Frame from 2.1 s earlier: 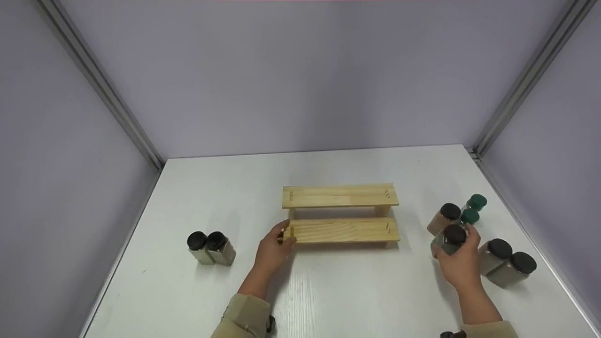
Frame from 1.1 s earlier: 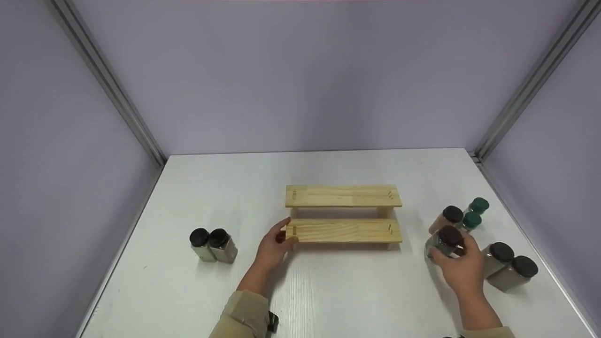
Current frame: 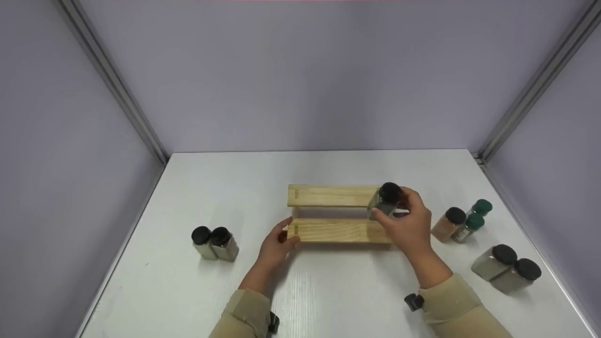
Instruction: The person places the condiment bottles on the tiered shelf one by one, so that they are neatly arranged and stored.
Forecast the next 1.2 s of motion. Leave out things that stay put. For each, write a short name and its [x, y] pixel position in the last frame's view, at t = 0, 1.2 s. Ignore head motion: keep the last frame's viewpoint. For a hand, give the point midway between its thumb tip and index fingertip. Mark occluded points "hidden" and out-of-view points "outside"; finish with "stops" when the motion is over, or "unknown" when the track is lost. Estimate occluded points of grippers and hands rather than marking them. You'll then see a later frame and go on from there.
black-capped jar of dark green herbs: [384, 200] [314, 179]
right hand: [382, 200] [309, 178]

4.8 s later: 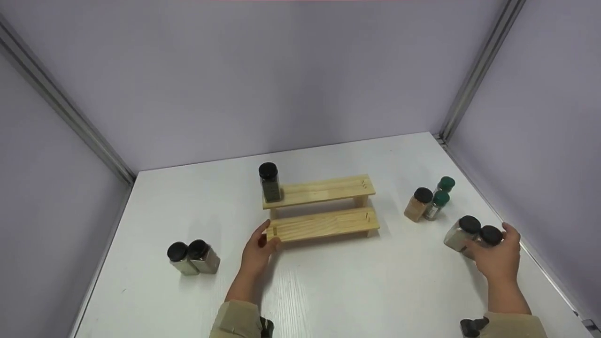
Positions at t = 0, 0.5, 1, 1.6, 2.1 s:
black-capped jar of gray-brown spice: [485, 239] [485, 240] [487, 242] [490, 221] [425, 199]
right hand: [487, 231] [483, 237] [485, 239] [489, 216] [425, 193]

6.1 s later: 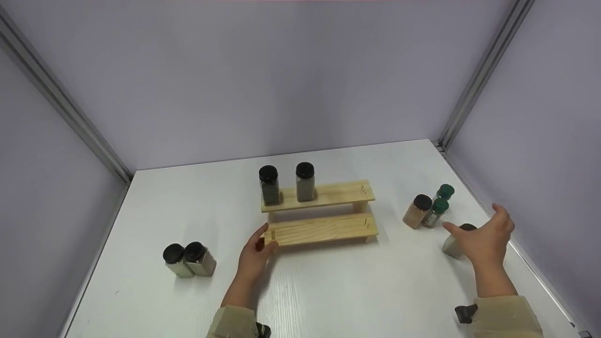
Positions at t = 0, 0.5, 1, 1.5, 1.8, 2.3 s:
black-capped jar of pale gray-green spice: [457, 240] [462, 238] [465, 238] [456, 236] [444, 221] [395, 199]
right hand: [470, 213] [464, 233] [466, 237] [454, 234] [440, 219] [394, 196]

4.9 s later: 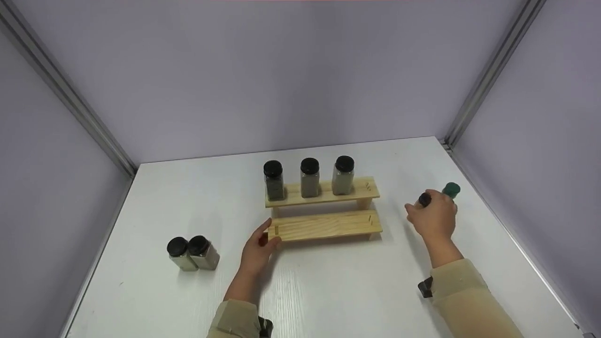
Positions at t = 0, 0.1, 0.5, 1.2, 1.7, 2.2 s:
black-capped jar of orange-brown spice: [421, 205] [420, 206] [410, 214] [409, 215] [409, 210] [400, 182]
right hand: [418, 198] [417, 200] [414, 205] [410, 213] [408, 208] [400, 179]

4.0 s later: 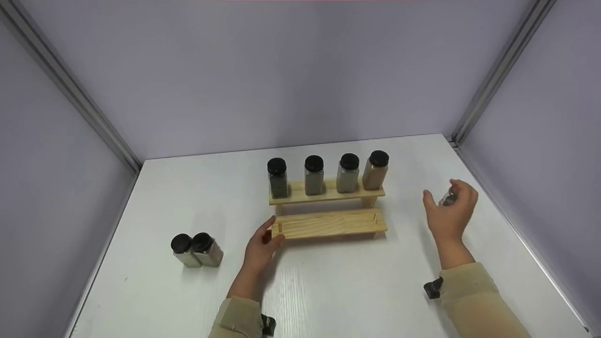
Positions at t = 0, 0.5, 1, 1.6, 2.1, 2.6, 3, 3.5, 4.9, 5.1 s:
small green-capped shaker bottle: hidden [447, 208] [447, 209] [433, 205] [375, 205] [309, 201] [283, 214] [279, 218] stops
right hand: [436, 186] [450, 200] [450, 206] [433, 202] [373, 201] [304, 201] [279, 211] [274, 216] [458, 185] [450, 189]

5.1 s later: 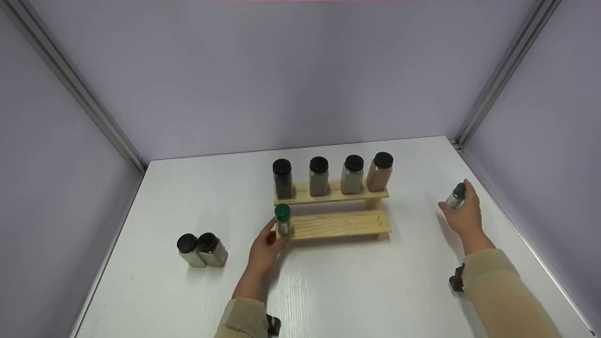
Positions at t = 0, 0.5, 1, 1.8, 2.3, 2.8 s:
small green-capped shaker bottle: [456, 196] [453, 204] [446, 207] [404, 202] [347, 208] [321, 213]
right hand: [454, 191] [456, 197] [448, 202] [403, 197] [348, 205] [321, 210]

